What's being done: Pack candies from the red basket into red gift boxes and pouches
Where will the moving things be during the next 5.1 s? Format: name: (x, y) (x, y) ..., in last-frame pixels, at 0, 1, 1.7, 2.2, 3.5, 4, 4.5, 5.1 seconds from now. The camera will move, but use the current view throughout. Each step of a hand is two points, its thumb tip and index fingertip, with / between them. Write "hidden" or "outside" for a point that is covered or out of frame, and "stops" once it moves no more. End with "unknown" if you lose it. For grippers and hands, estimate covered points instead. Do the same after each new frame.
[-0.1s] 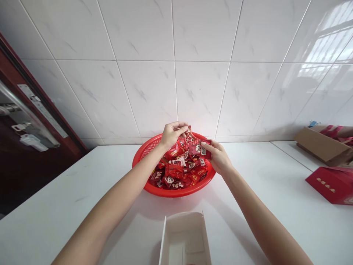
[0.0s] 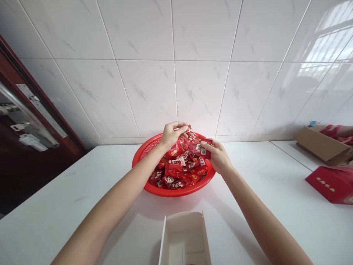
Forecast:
red gift box with white interior and rounded handle: (185, 243) (185, 243) (185, 243) (185, 243) outside (181, 245) (185, 239) (200, 232)
bunch of red wrapped candies: (200, 149) (202, 146) (199, 148) (183, 176) (176, 258) (178, 235) (180, 232) (194, 230)
left hand: (192, 127)/(188, 126) (191, 173)/(194, 173) (188, 143)/(185, 138) (174, 168)/(176, 160) unknown
right hand: (200, 141)/(199, 140) (203, 142)/(206, 139) (200, 145)/(202, 141) (184, 173)/(182, 166) (188, 251)/outside (195, 224)/(195, 235) (198, 220)/(186, 231) (208, 221)/(210, 237)

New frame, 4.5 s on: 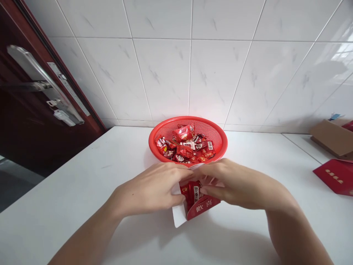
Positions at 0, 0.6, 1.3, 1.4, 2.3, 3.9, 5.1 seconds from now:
red gift box with white interior and rounded handle: (195, 199) (207, 196) (210, 196) (210, 196) (215, 196) hidden (330, 175)
bunch of red wrapped candies: (191, 192) (203, 193) (215, 199) hidden hidden hidden hidden
left hand: (184, 194)/(196, 191) (216, 194)/(203, 193) (199, 182)/(211, 174) (199, 183)/(212, 168) (217, 192)/(214, 190) (206, 185)/(206, 174) unknown
right hand: (207, 186)/(196, 192) (215, 188)/(216, 199) (223, 218)/(241, 228) (223, 217)/(240, 227) (219, 189)/(226, 186) unknown

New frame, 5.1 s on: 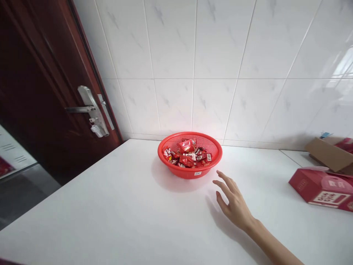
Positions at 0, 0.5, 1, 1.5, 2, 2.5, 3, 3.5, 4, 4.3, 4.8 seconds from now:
red gift pouch with oval slot: hidden hidden (116, 193) (172, 201) (177, 201) (190, 192) (188, 189) stops
dark red candy with white emblem: hidden hidden hidden hidden hidden hidden hidden hidden (208, 145) (222, 158) (221, 176)
right hand: (220, 190)/(212, 183) (219, 191)/(213, 188) (216, 193)/(211, 191) (213, 193)/(208, 187) (196, 208)/(197, 200) (198, 204)/(201, 203) (216, 183)/(216, 197) (210, 179)/(211, 191) (209, 179)/(210, 189) (219, 176)/(214, 178) (218, 174)/(213, 177)

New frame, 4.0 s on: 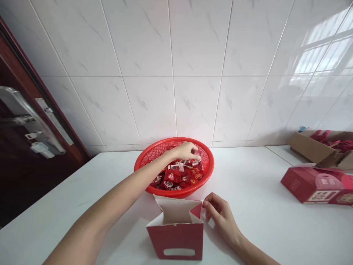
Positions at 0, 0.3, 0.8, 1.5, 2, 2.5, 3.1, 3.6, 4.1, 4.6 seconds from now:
dark red candy with white emblem: (197, 154) (216, 173) (216, 193) (211, 195) stops
left hand: (201, 160)/(194, 160) (220, 174)/(214, 173) (202, 153)/(203, 156) (189, 170)/(194, 157) (185, 165)/(188, 164) (188, 169)/(188, 162) (186, 171)/(185, 170) (194, 169)/(198, 163) (191, 170)/(197, 163) (190, 165)/(195, 158)
right hand: (203, 199)/(205, 210) (215, 196)/(208, 195) (212, 192)/(207, 194) (210, 195)/(210, 200) (209, 194)/(208, 200) (208, 195)/(208, 200) (208, 194)/(208, 201) (209, 193)/(209, 202) (208, 193)/(209, 203) (212, 190)/(210, 199)

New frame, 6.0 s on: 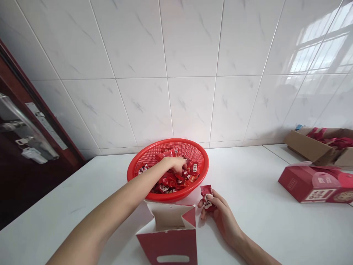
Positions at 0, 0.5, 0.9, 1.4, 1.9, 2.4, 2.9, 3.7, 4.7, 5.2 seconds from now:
left hand: (179, 176)/(186, 173) (184, 169)/(185, 162) (190, 168)/(190, 159) (189, 164)/(190, 158) (171, 175)/(175, 169) (174, 158)/(178, 153) (162, 184)/(172, 183) (179, 164)/(186, 161) (161, 188)/(164, 181) (165, 173)/(174, 165)
right hand: (207, 194)/(203, 199) (213, 187)/(205, 197) (213, 188)/(205, 198) (212, 190)/(205, 198) (210, 191)/(204, 196) (209, 192)/(203, 197) (208, 193)/(203, 198) (211, 190)/(205, 200) (210, 191)/(204, 198) (209, 192)/(203, 198)

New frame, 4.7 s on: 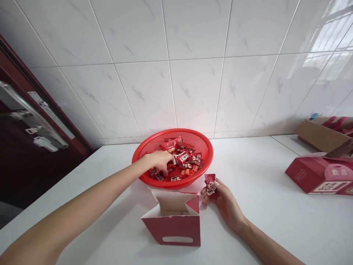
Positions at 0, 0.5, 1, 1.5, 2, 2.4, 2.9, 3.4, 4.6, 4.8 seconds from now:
left hand: (165, 176)/(168, 169) (168, 161)/(177, 154) (160, 179)/(165, 181) (170, 156)/(177, 155) (173, 152)/(181, 149) (178, 157)/(186, 157) (170, 152)/(173, 152) (159, 177)/(159, 172) (171, 153)/(171, 150) (172, 152)/(172, 149)

